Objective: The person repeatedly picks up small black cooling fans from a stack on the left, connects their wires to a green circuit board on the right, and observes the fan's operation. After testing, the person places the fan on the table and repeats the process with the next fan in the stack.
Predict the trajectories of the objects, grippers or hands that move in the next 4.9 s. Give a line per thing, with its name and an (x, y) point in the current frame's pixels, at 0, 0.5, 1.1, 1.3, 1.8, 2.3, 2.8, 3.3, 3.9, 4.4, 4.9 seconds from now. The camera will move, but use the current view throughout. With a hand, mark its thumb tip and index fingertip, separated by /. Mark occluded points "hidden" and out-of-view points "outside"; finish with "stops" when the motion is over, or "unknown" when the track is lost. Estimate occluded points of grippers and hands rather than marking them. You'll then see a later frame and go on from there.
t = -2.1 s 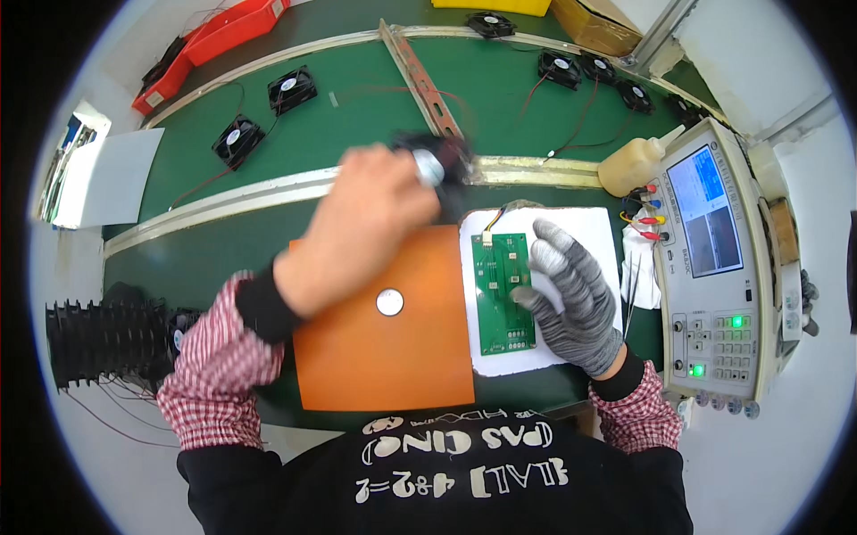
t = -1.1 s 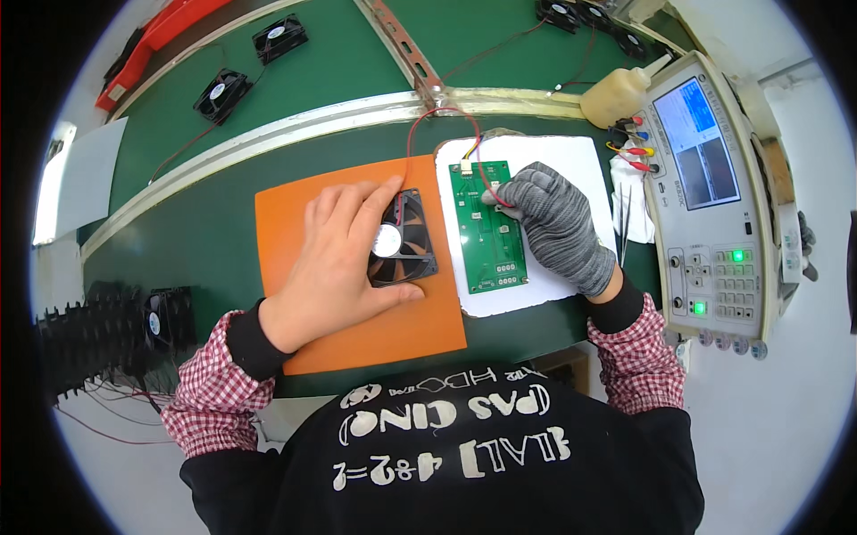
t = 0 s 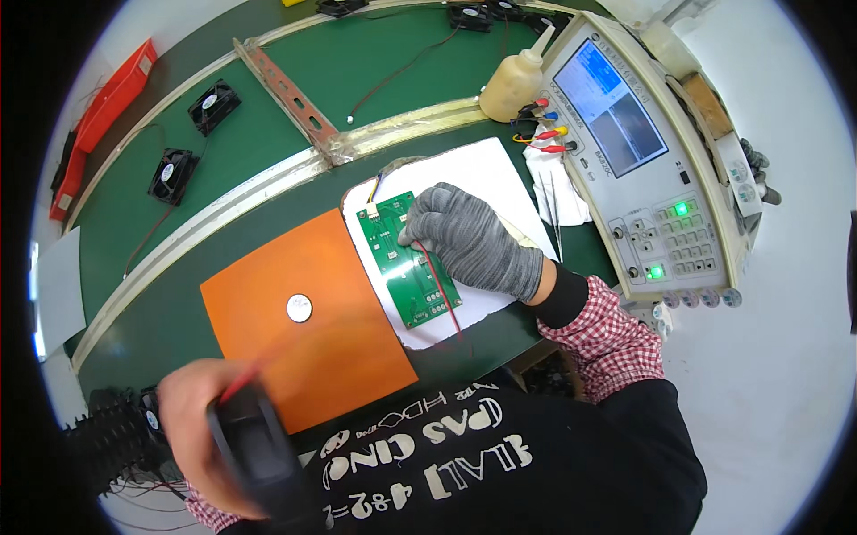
small black cooling fan: (261, 452) (435, 18) (435, 18) (435, 18) (435, 18) (435, 18) (435, 18) hidden hidden hidden hidden
small black cooling fan: (214, 107) (220, 92) (86, 225) (189, 246) (319, 311) (254, 463) (368, 53) (368, 53) hidden hidden hidden
small black cooling fan: (173, 175) (173, 175) (173, 175) (173, 175) (173, 175) (173, 175) (239, 127) (189, 252) (326, 302) (318, 460) (318, 316)
left hand: (270, 448)/(233, 380) (256, 88)/(222, 73) (118, 222)/(55, 204) (145, 223)/(152, 215) (342, 345)/(303, 256) (289, 437)/(256, 326) (256, 126)/(214, 106) (201, 283)/(166, 215) (345, 348)/(308, 261) (348, 450)/(242, 418) (333, 347)/(302, 290)
right hand: (426, 246)/(410, 240) (415, 237)/(414, 208) (438, 380)/(434, 378) (428, 269)/(419, 256) (422, 243)/(394, 233) (415, 248)/(413, 242) (425, 230)/(424, 203) (447, 231)/(419, 214) (418, 251)/(421, 234) (425, 254)/(424, 240) (415, 257)/(409, 242)

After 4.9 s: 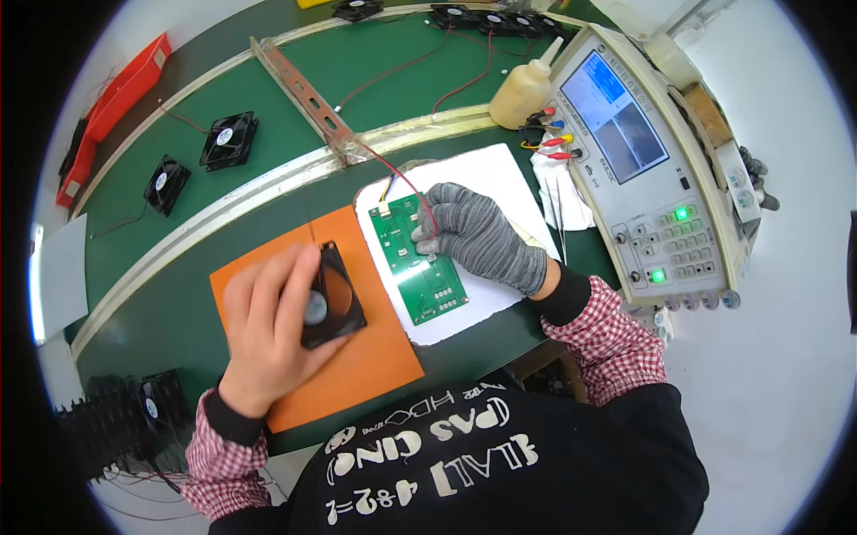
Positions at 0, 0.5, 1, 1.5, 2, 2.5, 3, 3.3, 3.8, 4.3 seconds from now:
small black cooling fan: (324, 298) (225, 442) (441, 120) (364, 12) hidden hidden hidden hidden hidden hidden
small black cooling fan: (229, 140) (229, 140) (229, 140) (266, 129) (279, 126) (303, 309) (311, 282) (318, 286) (237, 463) (376, 58)
left hand: (336, 327)/(313, 263) outside/(257, 401) (442, 196)/(444, 46) (354, 28)/(362, 15) (290, 149)/(267, 108) (290, 340)/(322, 314) (277, 277)/(294, 233) (335, 322)/(308, 232) (228, 507)/(303, 419) (330, 103)/(280, 36)
right hand: (423, 249)/(418, 234) (419, 248)/(425, 237) (420, 244)/(421, 227) (425, 250)/(420, 223) (423, 232)/(421, 214) (433, 263)/(403, 248) (423, 239)/(427, 227) (420, 250)/(425, 233) (419, 253)/(427, 238) (437, 213)/(445, 199)

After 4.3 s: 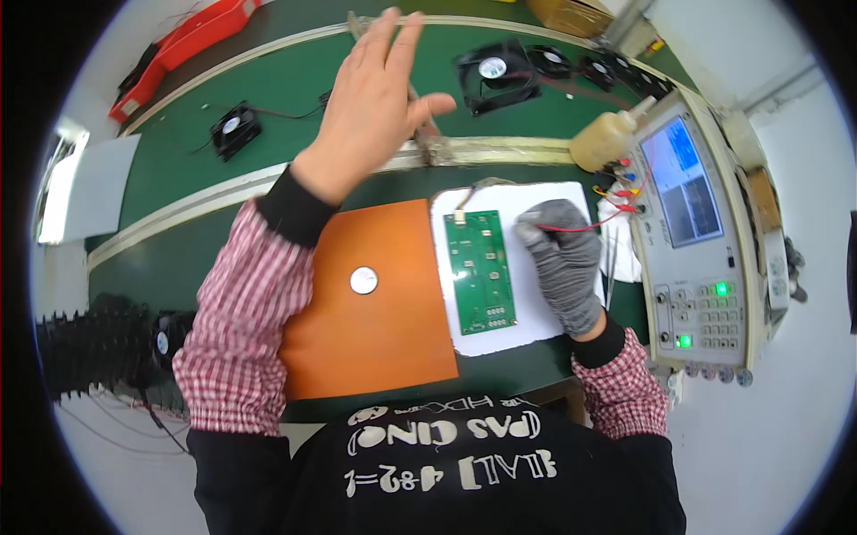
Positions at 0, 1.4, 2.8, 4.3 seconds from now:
small black cooling fan: (328, 99) (357, 247) (382, 402) (552, 61)
small black cooling fan: (236, 130) (236, 130) (236, 130) (376, 263)
left hand: (442, 102)/(412, 23) (323, 256)/(366, 235) (363, 399)/(299, 342) (364, 274)/(368, 215)
right hand: (513, 233)/(524, 222) (505, 249)/(504, 238) (487, 265)/(495, 253) (499, 257)/(497, 248)

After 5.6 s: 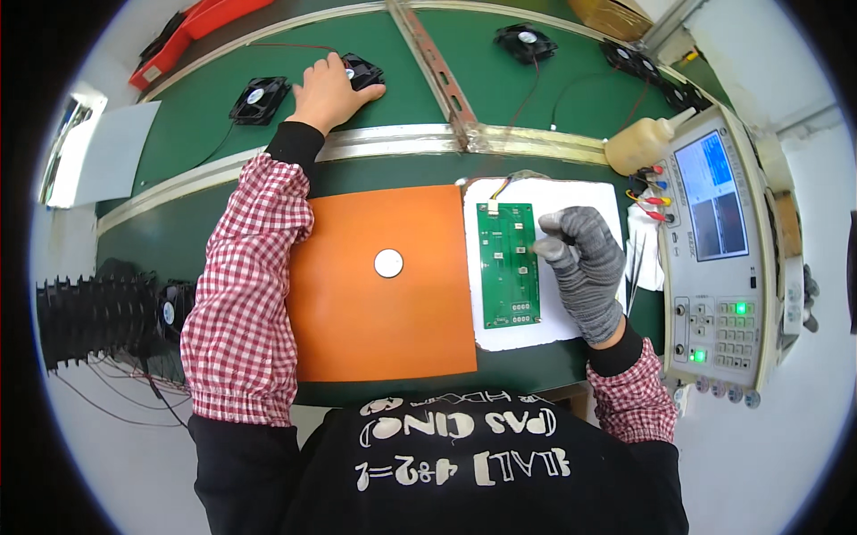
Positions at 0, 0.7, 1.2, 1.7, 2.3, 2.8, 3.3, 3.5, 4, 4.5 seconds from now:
small black cooling fan: (355, 74) (301, 171) (414, 269) (336, 405) (569, 59) (569, 59) (569, 59) hidden hidden hidden
small black cooling fan: (260, 100) (260, 100) (260, 100) (260, 100) (337, 80) (437, 286) (401, 259) (400, 255) (354, 386) (539, 125)
left hand: (379, 89)/(338, 56) (344, 213)/(300, 116) (419, 314)/(429, 219) (358, 449)/(406, 368) (372, 78)/(321, 44) (416, 324)/(459, 316) (358, 247)/(399, 221) (385, 272)/(385, 192) (373, 415)/(398, 338) (474, 168)/(467, 64)
right hand: (535, 244)/(546, 222) (540, 242)/(537, 229) (521, 257)/(523, 241) (511, 257)/(518, 245) (535, 239)/(544, 218) (533, 280)/(518, 259) (523, 251)/(524, 240) (525, 256)/(524, 242) (515, 255)/(516, 245) (530, 252)/(537, 243)

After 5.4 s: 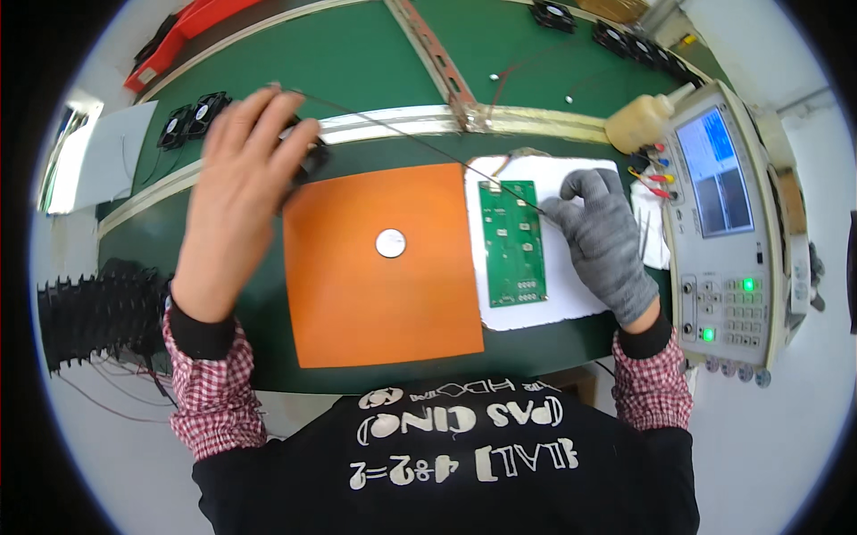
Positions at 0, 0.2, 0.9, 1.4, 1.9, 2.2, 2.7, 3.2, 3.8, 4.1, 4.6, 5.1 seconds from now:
small black cooling fan: (295, 155) (376, 213) (458, 288) (326, 421) (539, 52) (534, 27) (534, 27) (534, 27) hidden hidden hidden hidden
small black cooling fan: (208, 114) (208, 114) (208, 114) (208, 114) (208, 114) (277, 86) (376, 243) (294, 194) (390, 261) (399, 266) (285, 405) (434, 53)
left hand: (279, 183)/(323, 143) (343, 217)/(390, 192) (417, 334)/(410, 245) (326, 427)/(394, 414) (477, 118)/outside (312, 82)/(266, 68) (348, 260)/(389, 239) (278, 243)/(327, 216) (377, 289)/(377, 186) (400, 304)/(412, 218) (324, 430)/(380, 312) (373, 236)/(376, 149)
right hand: (557, 223)/(546, 212) (534, 225)/(531, 213) (517, 237)/(519, 223) (510, 237)/(513, 226) (526, 225)/(531, 217) (531, 218)/(538, 196) (555, 244)/(538, 227) (553, 237)/(536, 223) (530, 226)/(528, 214) (526, 233)/(520, 225) (519, 234)/(515, 225) (583, 214)/(590, 184)

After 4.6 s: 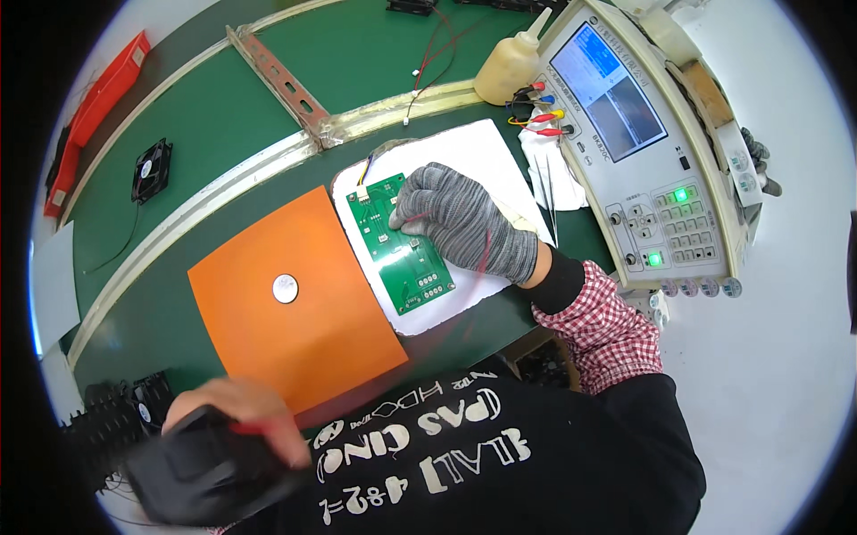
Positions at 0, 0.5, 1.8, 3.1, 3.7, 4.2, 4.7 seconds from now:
small black cooling fan: (214, 468) (231, 111) hidden hidden hidden hidden hidden
small black cooling fan: (151, 401) (151, 401) (307, 295) (334, 337) stops
utility knife: hidden hidden (355, 308) (369, 324) (385, 347) (384, 349) (371, 327)
round white label sticker: (143, 409) (143, 409) (298, 296) (351, 328) (353, 366) (351, 368) (339, 336)
left hand: (241, 482)/(263, 369) (263, 289)/(226, 216) (318, 327)/(271, 246) (332, 354)/(295, 303) (325, 339)/(312, 338) (340, 334)/(322, 306) (360, 384)/(304, 309)
right hand: (407, 231)/(399, 224) (468, 185)/(465, 153) (373, 307)/(375, 277) (370, 331)/(391, 297) (371, 367)/(383, 334) (373, 370)/(377, 337) (377, 330)/(368, 306)

